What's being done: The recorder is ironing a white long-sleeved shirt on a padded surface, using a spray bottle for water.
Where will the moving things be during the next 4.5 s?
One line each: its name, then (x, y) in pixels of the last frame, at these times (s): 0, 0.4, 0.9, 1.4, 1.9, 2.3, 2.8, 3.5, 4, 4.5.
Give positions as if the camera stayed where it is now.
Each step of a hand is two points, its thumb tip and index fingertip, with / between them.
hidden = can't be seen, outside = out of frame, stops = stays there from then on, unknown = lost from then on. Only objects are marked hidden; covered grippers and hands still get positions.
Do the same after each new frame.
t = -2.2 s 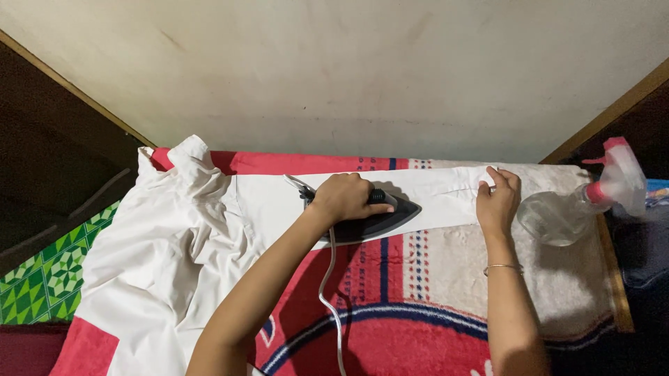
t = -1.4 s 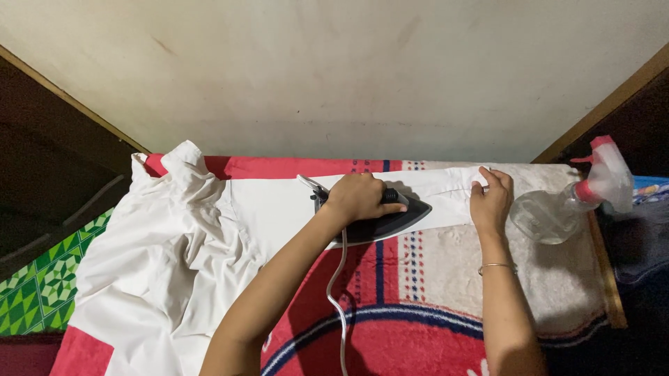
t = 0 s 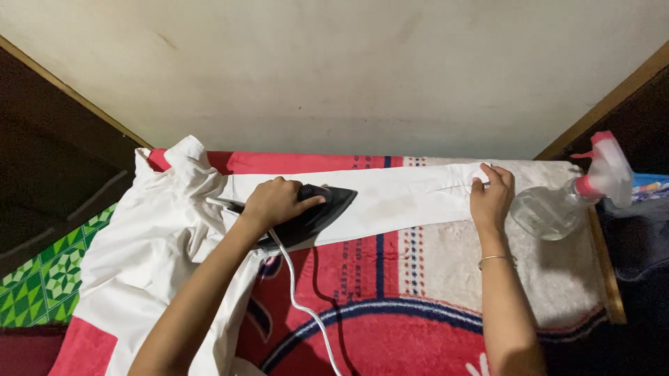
black clothes iron with white cord: (299, 215) (326, 209) (359, 196) (404, 183) (407, 182) (406, 182) (383, 188) (300, 221) (359, 214) (392, 215)
left hand: (324, 202)/(293, 203) (352, 195)/(320, 195) (385, 185)/(351, 182) (438, 173)/(403, 167) (443, 173)/(410, 167) (444, 172)/(410, 166) (415, 179)/(380, 173) (324, 217)/(293, 212) (388, 212)/(354, 203) (428, 215)/(393, 202)

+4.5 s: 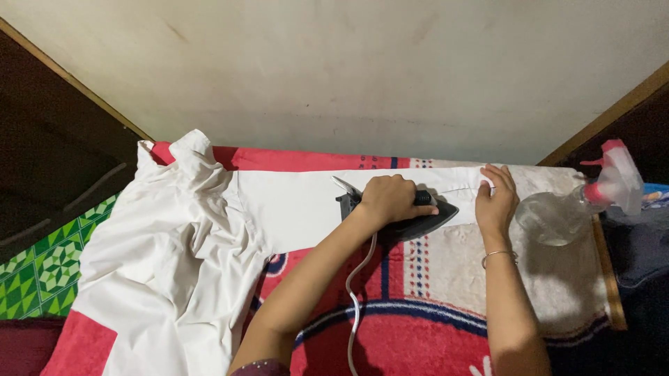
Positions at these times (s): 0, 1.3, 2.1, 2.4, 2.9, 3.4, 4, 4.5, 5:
black clothes iron with white cord: (399, 215) (347, 204) (355, 205) (357, 214) (311, 203) (304, 209) (305, 207) (323, 202) (352, 200)
left hand: (436, 215)/(400, 202) (376, 200)/(344, 192) (382, 206)/(351, 193) (380, 213)/(347, 199) (336, 185)/(303, 185) (329, 190)/(297, 193) (328, 190)/(297, 194) (346, 188)/(317, 189) (376, 193)/(345, 187)
right hand: (483, 183)/(482, 172) (478, 183)/(476, 174) (460, 183)/(464, 172) (462, 182)/(465, 172) (462, 183)/(466, 171) (404, 167)/(403, 161) (394, 171)/(400, 172) (417, 169)/(431, 174) (426, 160)/(433, 168)

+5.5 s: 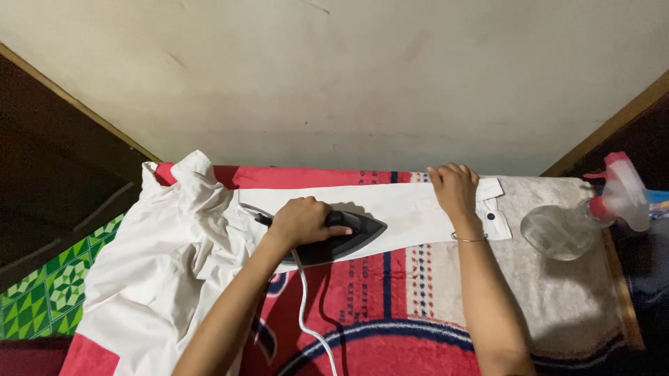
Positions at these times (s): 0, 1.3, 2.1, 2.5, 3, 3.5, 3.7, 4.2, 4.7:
black clothes iron with white cord: (327, 235) (356, 227) (356, 224) (398, 224) (410, 228) (582, 279) (660, 282) (589, 270) (587, 282)
left hand: (351, 235)/(324, 225) (264, 203)/(264, 197) (261, 201)/(263, 194) (296, 204)/(285, 186) (297, 206)/(293, 189) (348, 223)/(346, 207) (385, 251)/(380, 216) (385, 239)/(394, 225) (385, 227)/(388, 216)
right hand: (430, 170)/(436, 177) (360, 197)/(374, 212) (355, 192)/(363, 206) (407, 191)/(418, 205) (407, 198)/(422, 216) (531, 264)/(550, 274) (564, 269)/(582, 278) (518, 263)/(522, 269) (415, 249)/(425, 201)

